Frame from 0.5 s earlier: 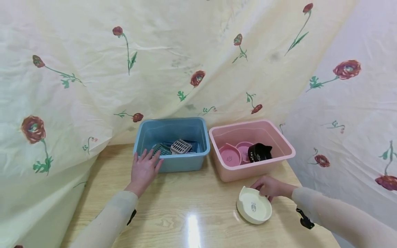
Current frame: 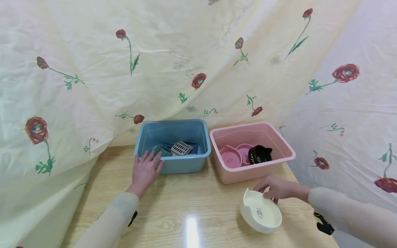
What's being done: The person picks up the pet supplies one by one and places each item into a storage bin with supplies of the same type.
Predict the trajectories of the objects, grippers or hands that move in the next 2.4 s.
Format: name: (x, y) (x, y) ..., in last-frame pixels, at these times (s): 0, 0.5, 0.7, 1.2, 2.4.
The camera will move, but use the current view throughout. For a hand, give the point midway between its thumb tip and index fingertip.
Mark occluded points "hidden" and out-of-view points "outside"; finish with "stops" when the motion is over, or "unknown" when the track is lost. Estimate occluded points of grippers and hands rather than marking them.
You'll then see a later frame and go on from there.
cream cat-shaped pet bowl: (261, 211) (264, 163) (256, 145) (240, 152) (235, 160)
right hand: (264, 196) (268, 147) (260, 131) (245, 138) unknown

